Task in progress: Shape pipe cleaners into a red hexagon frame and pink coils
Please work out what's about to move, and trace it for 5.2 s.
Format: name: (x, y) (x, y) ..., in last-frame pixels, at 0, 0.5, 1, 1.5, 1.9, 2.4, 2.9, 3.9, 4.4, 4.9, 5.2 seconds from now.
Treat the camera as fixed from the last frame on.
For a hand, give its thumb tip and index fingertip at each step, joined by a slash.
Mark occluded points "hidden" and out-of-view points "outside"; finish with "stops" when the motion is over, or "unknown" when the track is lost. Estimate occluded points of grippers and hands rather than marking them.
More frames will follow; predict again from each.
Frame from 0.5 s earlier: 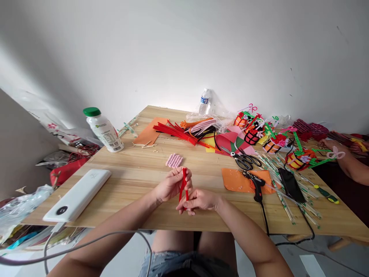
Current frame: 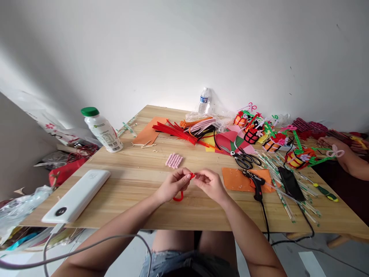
red pipe cleaner: (182, 191) (185, 188) (181, 195) (192, 182) (162, 186) (192, 186) (174, 202) (190, 186) (194, 189) (197, 187) (197, 187)
left hand: (192, 175)/(190, 178) (194, 179)/(190, 186) (195, 182)/(192, 189) (191, 187)/(197, 182) (192, 187)/(195, 184) (192, 188)/(192, 190) (192, 187)/(191, 191) (189, 174)/(189, 173) (191, 175)/(189, 176) (193, 180)/(193, 182) (194, 182)/(195, 183)
right hand: (193, 181)/(193, 177) (195, 182)/(192, 180) (194, 183)/(194, 184) (197, 183)/(195, 185) (196, 182)/(197, 185) (197, 186)/(194, 189) (196, 187)/(194, 188) (190, 181)/(189, 181) (191, 183)/(188, 186) (193, 183)/(192, 186) (194, 184)/(193, 187)

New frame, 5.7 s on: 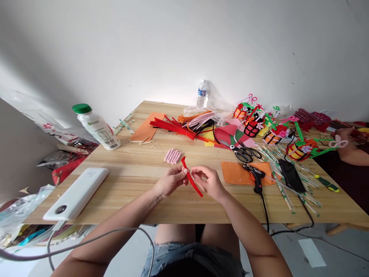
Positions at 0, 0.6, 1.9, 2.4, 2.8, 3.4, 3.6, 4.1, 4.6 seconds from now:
red pipe cleaner: (191, 178) (196, 180) (197, 178) (197, 177) (195, 175) (193, 174) (191, 172) stops
left hand: (190, 171)/(189, 176) (192, 173)/(189, 179) (193, 189)/(188, 196) (193, 186)/(194, 192) (193, 183)/(194, 189) (195, 182)/(192, 189) (196, 178)/(194, 187) (197, 174)/(195, 183) (197, 173)/(197, 183)
right hand: (193, 175)/(190, 172) (194, 179)/(189, 178) (194, 188)/(195, 172) (195, 181)/(196, 173) (199, 176)/(196, 175) (196, 175)/(193, 175) (194, 171)/(194, 174) (193, 168)/(194, 176) (193, 167)/(195, 176)

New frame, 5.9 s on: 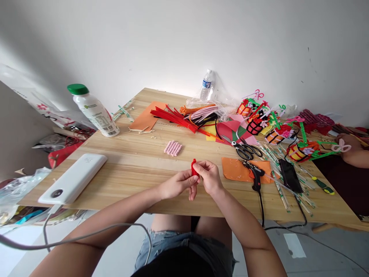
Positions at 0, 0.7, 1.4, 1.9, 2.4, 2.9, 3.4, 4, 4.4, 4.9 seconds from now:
left hand: (200, 178)/(197, 183) (196, 183)/(193, 192) (196, 176)/(201, 182) (197, 175)/(196, 183) (197, 173)/(191, 184) (197, 180)/(194, 187) (197, 179)/(199, 180) (197, 177)/(196, 178) (196, 175)/(198, 178) (196, 174)/(193, 184)
right hand: (194, 164)/(196, 168) (196, 169)/(194, 171) (199, 164)/(197, 167) (198, 163)/(196, 163) (193, 166)/(188, 164) (193, 169)/(187, 172) (201, 160)/(196, 162) (199, 161)/(193, 164) (198, 163)/(193, 169) (195, 165)/(191, 173)

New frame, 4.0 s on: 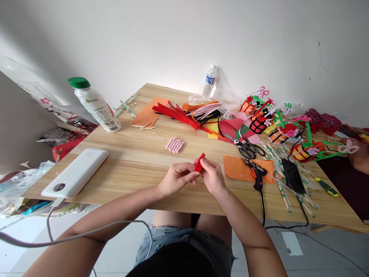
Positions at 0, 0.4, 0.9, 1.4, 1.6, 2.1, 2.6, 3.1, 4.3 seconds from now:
red pipe cleaner: (199, 163) (198, 162) (196, 169) (197, 170) (197, 170) (197, 166) (195, 167) (198, 166) (200, 166)
left hand: (199, 175)/(198, 177) (199, 173)/(199, 177) (198, 172)/(194, 182) (197, 174)/(192, 185) (198, 178)/(192, 187) (198, 172)/(195, 182) (198, 172)/(195, 182) (200, 175)/(200, 182) (199, 175)/(198, 180)
right hand: (202, 159)/(195, 162) (200, 161)/(195, 167) (197, 164)/(193, 172) (197, 165)/(196, 175) (198, 165)/(196, 176) (200, 164)/(197, 171) (197, 164)/(194, 169) (198, 163)/(198, 168) (198, 162)/(198, 166)

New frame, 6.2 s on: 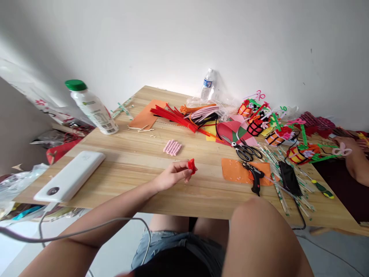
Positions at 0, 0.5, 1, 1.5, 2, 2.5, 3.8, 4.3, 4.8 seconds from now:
red pipe cleaner: (192, 166) (195, 162) (196, 162) (196, 164) (199, 154) (203, 147) (200, 154) (201, 158) (196, 157)
left hand: (190, 171)/(192, 173) (200, 170)/(196, 168) (199, 168)/(198, 167) (195, 164)/(195, 161) (190, 155)/(192, 155) (177, 140)/(177, 142) (193, 162)/(193, 156) (197, 167)/(194, 168) (194, 157)/(196, 170)

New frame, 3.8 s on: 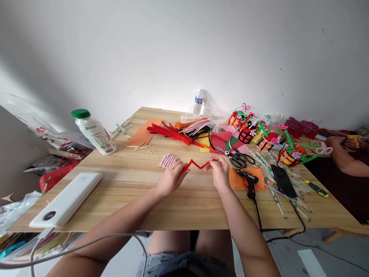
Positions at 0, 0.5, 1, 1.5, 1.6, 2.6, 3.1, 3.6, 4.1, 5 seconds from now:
red pipe cleaner: (196, 165) (196, 168) (192, 168) (192, 166) (192, 164) (185, 163) (190, 167) (191, 172) stops
left hand: (189, 172)/(190, 167) (193, 177)/(190, 178) (189, 168)/(193, 180) (188, 165)/(191, 173) (188, 166)/(190, 173) (185, 164)/(190, 165) (187, 168)/(194, 172) (190, 170)/(188, 180) (190, 174)/(190, 171) (190, 178)/(192, 177)
right hand: (211, 160)/(210, 158) (201, 165)/(194, 171) (195, 171)/(196, 170) (199, 169)/(198, 169) (198, 168)/(198, 166) (194, 174)/(194, 168) (198, 172)/(197, 168) (191, 175)/(190, 173) (193, 173)/(193, 173) (191, 175)/(193, 174)

